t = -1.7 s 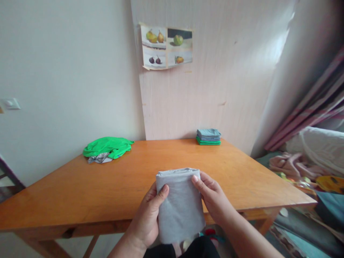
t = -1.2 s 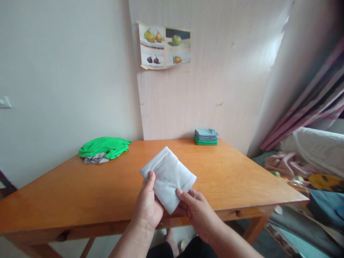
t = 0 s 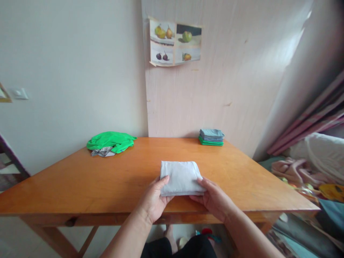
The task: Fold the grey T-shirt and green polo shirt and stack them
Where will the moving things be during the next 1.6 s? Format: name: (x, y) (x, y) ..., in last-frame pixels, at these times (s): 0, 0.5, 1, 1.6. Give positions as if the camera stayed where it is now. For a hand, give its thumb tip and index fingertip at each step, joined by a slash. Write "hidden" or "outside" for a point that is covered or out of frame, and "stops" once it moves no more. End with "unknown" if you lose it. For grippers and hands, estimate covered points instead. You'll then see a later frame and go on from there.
folded light grey T-shirt: (181, 178) (184, 171) (187, 169) (196, 162)
left hand: (171, 178)/(171, 173) (175, 172)/(172, 168) (179, 169)/(177, 165) (178, 151)/(179, 154)
right hand: (198, 179)/(194, 178) (206, 173)/(198, 174) (194, 176)/(195, 176) (200, 168)/(202, 168)

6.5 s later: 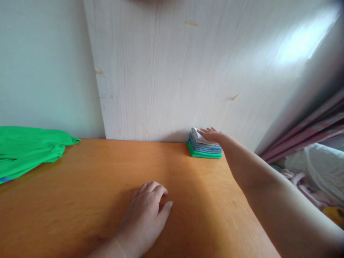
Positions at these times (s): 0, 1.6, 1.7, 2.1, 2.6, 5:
right hand: (198, 133)/(199, 130) (226, 124)/(224, 132) (227, 128)/(225, 136) (220, 131)/(221, 137) (223, 134)/(223, 131) unknown

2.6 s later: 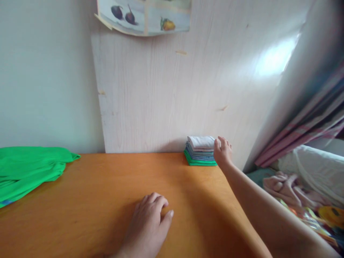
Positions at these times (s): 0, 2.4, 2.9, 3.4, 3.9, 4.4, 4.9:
green polo shirt: (30, 168) hidden outside hidden outside hidden hidden

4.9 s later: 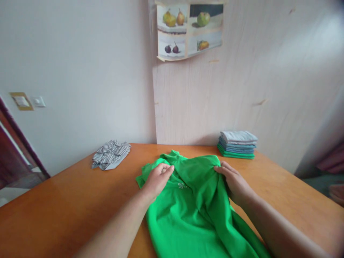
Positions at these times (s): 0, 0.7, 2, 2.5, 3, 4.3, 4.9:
green polo shirt: (193, 211) (187, 222) (186, 205) (176, 209) (184, 219) (189, 228) (190, 229)
right hand: (215, 170)/(212, 169) (201, 179)/(199, 177) unknown

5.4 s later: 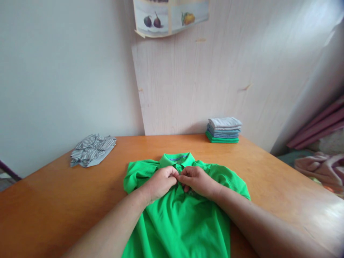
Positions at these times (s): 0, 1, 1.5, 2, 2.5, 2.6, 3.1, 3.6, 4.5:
green polo shirt: (181, 214) (182, 215) (181, 210) (180, 206) (180, 208) (180, 207) (184, 213) (183, 214) (184, 218)
left hand: (175, 182)/(179, 180) (178, 180)/(174, 175) (181, 176)/(174, 177) (179, 179)/(174, 179) (179, 178)/(177, 179) (181, 178)/(178, 179) (177, 182)/(179, 174) (178, 182)/(180, 173) (182, 179)/(181, 176)
right hand: (179, 179)/(182, 182) (182, 175)/(180, 174) (181, 178)/(183, 176) (181, 180)/(181, 177) (182, 179)/(182, 178) stops

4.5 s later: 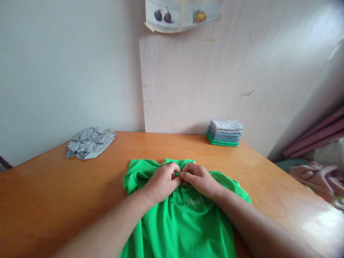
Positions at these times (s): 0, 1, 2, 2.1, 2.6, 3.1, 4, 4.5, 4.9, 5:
left hand: (181, 178)/(180, 176) (151, 163)/(150, 160) (158, 171)/(165, 165) (162, 173)/(169, 166) (166, 166)/(168, 164) (166, 163)/(168, 161) (165, 174)/(166, 174) (159, 164)/(155, 163) (156, 166)/(156, 169) (154, 162)/(154, 165)
right hand: (182, 176)/(183, 178) (206, 162)/(203, 161) (203, 168)/(201, 167) (204, 167)/(201, 165) (190, 180)/(187, 180) (193, 177)/(188, 178) (195, 173)/(196, 173) (194, 179)/(192, 170) stops

